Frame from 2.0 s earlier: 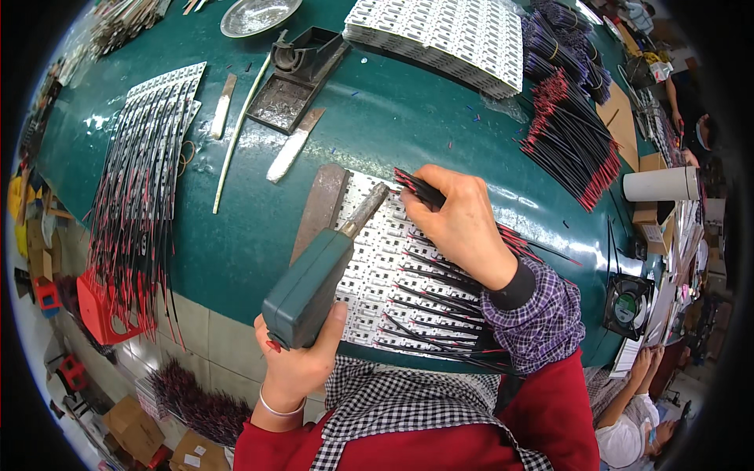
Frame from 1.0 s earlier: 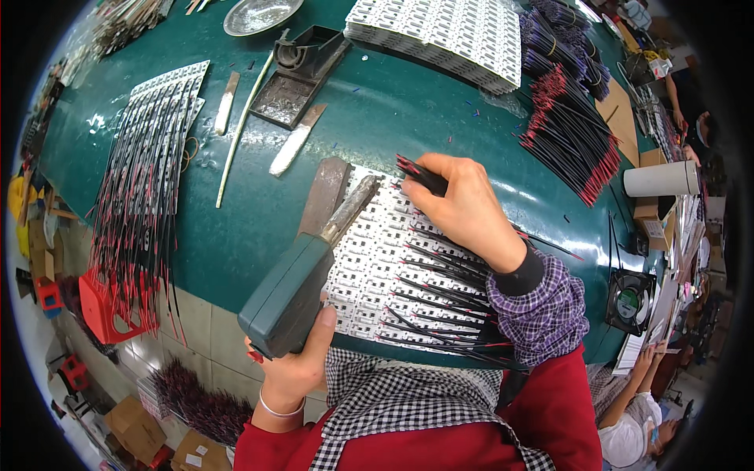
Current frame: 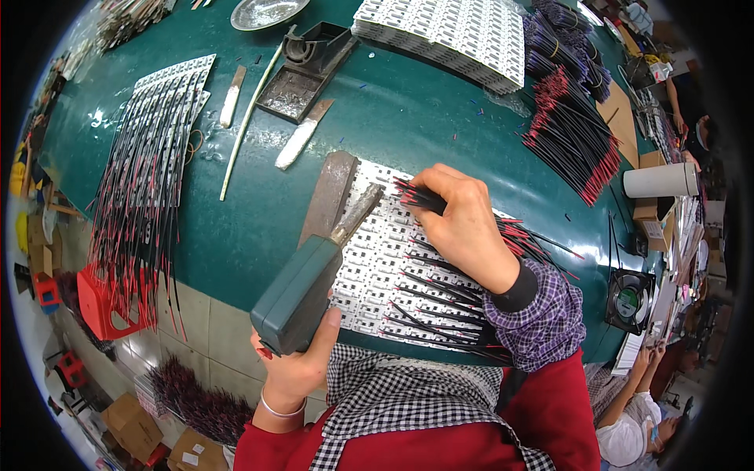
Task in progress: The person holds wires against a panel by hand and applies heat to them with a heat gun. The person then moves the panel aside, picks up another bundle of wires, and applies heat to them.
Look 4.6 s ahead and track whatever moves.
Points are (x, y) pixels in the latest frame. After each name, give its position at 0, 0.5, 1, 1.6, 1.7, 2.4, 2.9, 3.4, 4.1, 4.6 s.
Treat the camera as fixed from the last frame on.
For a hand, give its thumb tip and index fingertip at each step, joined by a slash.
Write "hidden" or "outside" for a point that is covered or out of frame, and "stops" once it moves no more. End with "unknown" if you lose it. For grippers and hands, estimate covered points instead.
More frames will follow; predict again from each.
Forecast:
dark green soldering gun: (300, 288) (308, 287) (300, 292) (311, 290) (295, 295) (288, 302) (306, 298) (298, 305) (295, 310) (278, 313)
bundle of red-tipped black wires: (426, 198) (425, 194) (422, 195) (423, 194) (423, 195) (422, 211) (421, 208) (420, 207) (417, 208) (435, 217)
left hand: (329, 313)/(315, 288) (335, 312)/(324, 294) (332, 314)/(321, 300) (334, 318)/(324, 307) (327, 319)/(316, 303) (324, 327)/(306, 298) (332, 324)/(322, 309) (330, 326)/(318, 315) (324, 331)/(314, 317) (316, 336)/(292, 305)
right hand: (417, 207)/(415, 190) (413, 203)/(416, 188) (411, 205)/(415, 188) (410, 204)/(415, 189) (411, 204)/(415, 188) (419, 218)/(412, 201) (414, 220)/(410, 199) (412, 220)/(409, 199) (412, 220)/(406, 198) (420, 223)/(410, 202)

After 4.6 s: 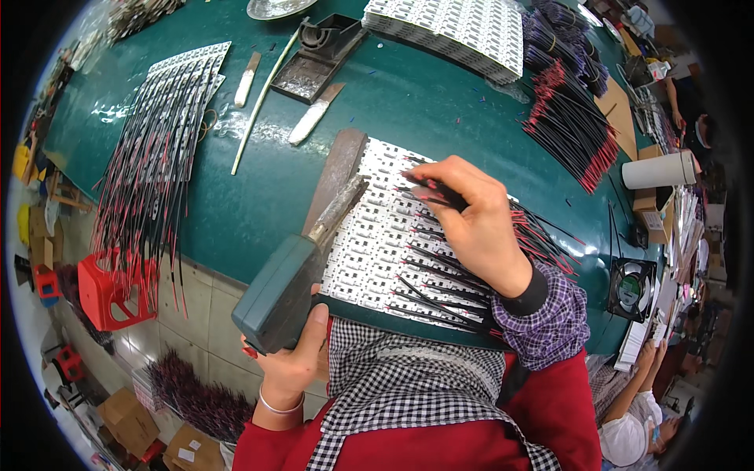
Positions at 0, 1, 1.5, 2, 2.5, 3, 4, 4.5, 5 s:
dark green soldering gun: (283, 288) (309, 288) (302, 294) (309, 294) (280, 302) (290, 305) (298, 305) (308, 304) (285, 314)
bundle of red-tipped black wires: (441, 192) (422, 204) (421, 204) (421, 202) (443, 203) (420, 217) (421, 216) (423, 210) (452, 208)
left hand: (321, 312)/(297, 280) (334, 313)/(324, 299) (330, 316)/(320, 302) (334, 320)/(324, 310) (318, 325)/(297, 293) (323, 329)/(310, 304) (326, 328)/(318, 313) (331, 330)/(323, 318) (315, 335)/(296, 305)
right hand: (426, 198)/(416, 177) (416, 211)/(411, 196) (416, 212)/(412, 196) (416, 213)/(411, 194) (425, 206)/(419, 190) (412, 227)/(413, 214) (414, 226)/(418, 215) (411, 220)/(416, 210) (430, 220)/(428, 198)

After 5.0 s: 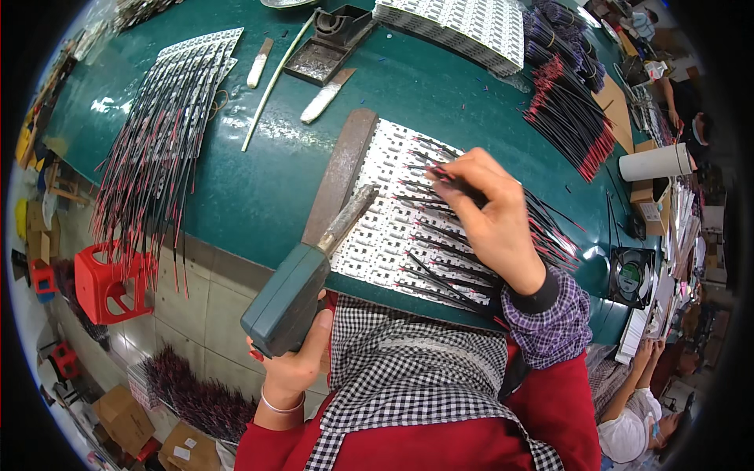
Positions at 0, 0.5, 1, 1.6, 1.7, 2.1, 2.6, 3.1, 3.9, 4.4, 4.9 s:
dark green soldering gun: (290, 294) (295, 299) (309, 296) (304, 299) (306, 297) (306, 297) (307, 299) (293, 306) (292, 312) (294, 312) (305, 311)
bundle of red-tipped black wires: (459, 186) (422, 212) (423, 211) (425, 202) (424, 204) (424, 204) (424, 204) (425, 203) (418, 222) stops
left hand: (320, 317)/(302, 284) (326, 321)/(313, 295) (333, 320)/(325, 308) (328, 319)/(322, 302) (331, 317)/(324, 302) (333, 320)/(324, 307) (329, 321)/(323, 303) (321, 328)/(309, 308) (325, 335)/(307, 307) (330, 335)/(315, 314) (330, 332)/(323, 321)
right hand: (438, 198)/(436, 176) (412, 217)/(415, 207) (415, 216)/(418, 205) (412, 214)/(416, 200) (411, 214)/(415, 200) (414, 213)/(417, 205) (413, 213)/(417, 201) (416, 213)/(415, 202) (409, 230)/(412, 219) stops

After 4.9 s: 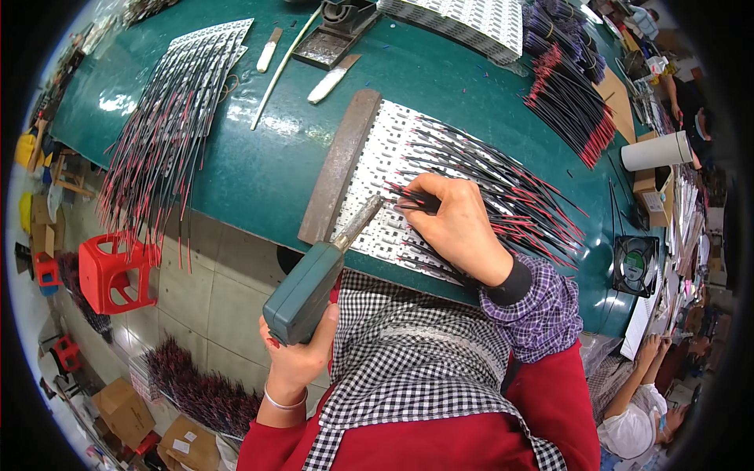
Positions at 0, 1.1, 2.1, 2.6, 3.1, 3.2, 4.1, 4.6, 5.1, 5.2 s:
dark green soldering gun: (306, 288) (289, 298) (294, 305) (304, 302) (301, 305) (302, 305) (290, 317) (292, 316) (302, 315) (303, 314)
bundle of red-tipped black wires: (421, 200) (428, 197) (414, 211) (411, 212) (412, 210) (413, 211) (416, 225) stops
left hand: (331, 311)/(323, 299) (317, 319)/(302, 291) (327, 326)/(312, 301) (331, 324)/(323, 313) (329, 327)/(321, 311) (330, 327)/(322, 313) (320, 337)/(303, 310) (324, 337)/(309, 314) (330, 336)/(321, 323) (330, 337)/(321, 323)
right hand: (410, 207)/(413, 199) (422, 205)/(416, 190) (400, 217)/(405, 207) (399, 218)/(404, 207) (399, 217)/(404, 205) (398, 217)/(402, 204) (400, 232)/(403, 219) stops

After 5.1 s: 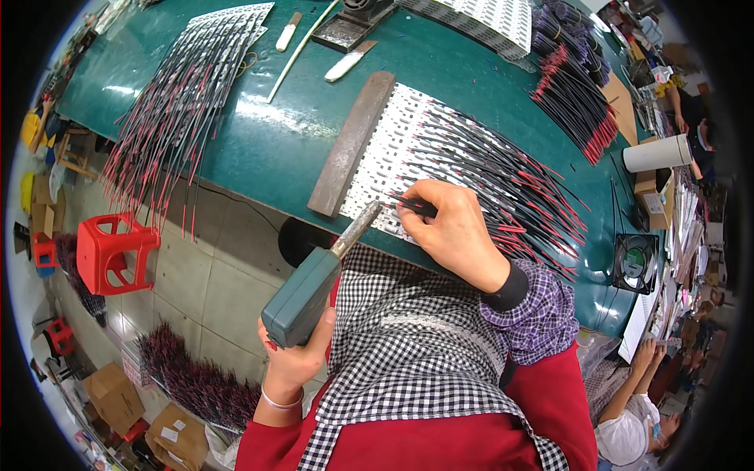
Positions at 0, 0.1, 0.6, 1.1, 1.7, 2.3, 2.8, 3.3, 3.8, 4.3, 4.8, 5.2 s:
dark green soldering gun: (304, 292) (304, 292) (303, 294) (287, 301) (287, 307) (302, 304) (295, 308) (291, 313) (308, 194) (335, 239) (325, 235) (274, 235)
bundle of red-tipped black wires: (419, 207) (420, 207) (422, 202) (421, 205) (413, 221) (412, 219) (413, 218) (411, 217) (434, 187) (481, 235) hidden hidden
white circuit board panel: (431, 171) (431, 171) (431, 171) (431, 171) (431, 171) (431, 171) (431, 171) (431, 171) (439, 177) (467, 209) (461, 218) (461, 218)
rusty flat metal bar: (351, 140) (351, 140) (351, 140) (351, 140) (351, 140) (351, 140) (351, 140) (351, 140) (351, 140) (397, 171) (385, 165) (385, 165)
left hand: (331, 316)/(323, 301) (331, 316)/(323, 302) (327, 316)/(320, 302) (319, 322)/(306, 299) (318, 328)/(302, 301) (327, 326)/(319, 312) (320, 327)/(313, 312) (319, 329)/(309, 311) (336, 213)/(304, 191) (374, 249)/(353, 226) (365, 240)/(340, 221) (306, 238)/(288, 216)
right hand: (405, 210)/(410, 201) (406, 211)/(410, 200) (407, 208)/(409, 200) (409, 207)/(410, 197) (405, 226)/(402, 216) (403, 225)/(400, 212) (403, 223)/(402, 211) (400, 222)/(400, 211) (446, 202)/(442, 190) (485, 241)/(480, 227) (557, 119)/(556, 105) (533, 116)/(535, 113)

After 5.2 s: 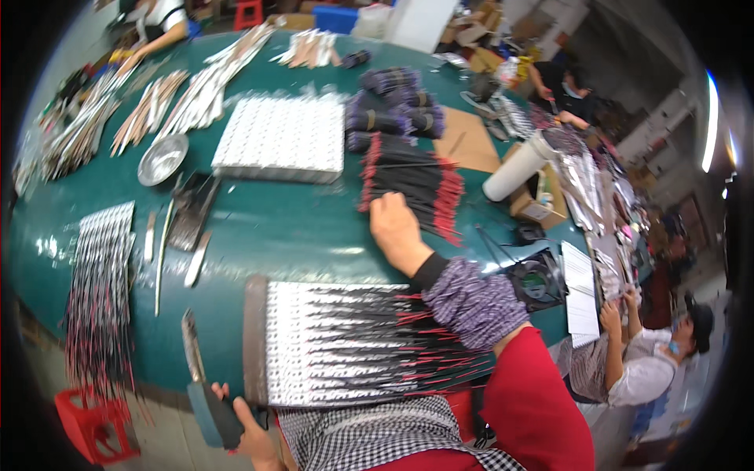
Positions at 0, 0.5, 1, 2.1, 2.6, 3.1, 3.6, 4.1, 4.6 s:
dark green soldering gun: (209, 406) (192, 410) (168, 424) (243, 372) (253, 363) (249, 369) (250, 366) (251, 365) (207, 376)
bundle of red-tipped black wires: hidden (382, 188) (362, 200) (310, 280) (309, 282) (310, 280) (310, 273) (307, 274) (317, 265)
left hand: (231, 402)/(212, 390) (227, 407)/(204, 398) (212, 438)/(186, 424) (273, 384)/(257, 372) (280, 375)/(269, 372) (279, 381)/(267, 375) (280, 377)/(268, 372) (279, 377)/(269, 373) (239, 391)/(217, 366)
right hand: (377, 215)/(378, 211) (381, 191)/(383, 184) (336, 242)/(333, 233) (308, 291)/(307, 278) (308, 293)/(307, 279) (308, 292)/(306, 278) (302, 285)/(310, 279) (300, 285)/(308, 279) (307, 280)/(306, 271)

